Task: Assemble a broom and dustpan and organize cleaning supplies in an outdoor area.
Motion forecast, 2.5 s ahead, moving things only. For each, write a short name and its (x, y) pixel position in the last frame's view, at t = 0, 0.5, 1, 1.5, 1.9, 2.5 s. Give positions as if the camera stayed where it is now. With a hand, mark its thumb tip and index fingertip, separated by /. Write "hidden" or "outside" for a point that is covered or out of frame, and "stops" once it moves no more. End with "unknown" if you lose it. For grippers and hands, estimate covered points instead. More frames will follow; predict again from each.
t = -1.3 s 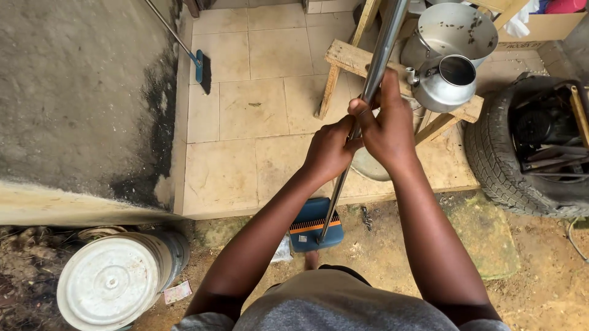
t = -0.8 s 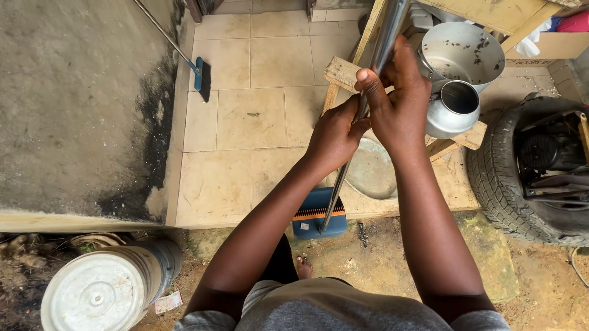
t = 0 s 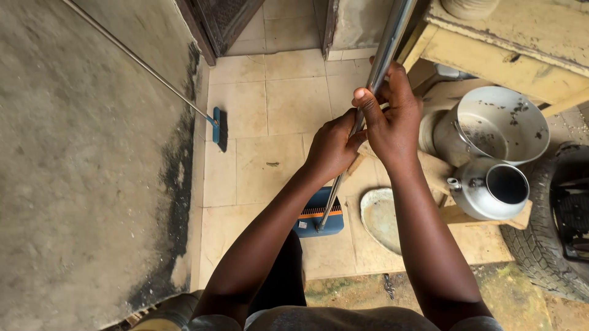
blue dustpan with long metal handle: (320, 215) (280, 115) (243, 74) (257, 50) (239, 32) (193, 35)
left hand: (366, 133)/(360, 122) (323, 65)/(324, 48) (302, 62)/(303, 46) (292, 55)/(295, 54) (271, 49)/(271, 46) (188, 43)/(185, 39)
right hand: (356, 90)/(373, 69) (308, 10)/(323, 4) (284, 19)/(296, 19) (278, 28)/(286, 23) (253, 17)/(247, 11) (149, 5)/(147, 4)

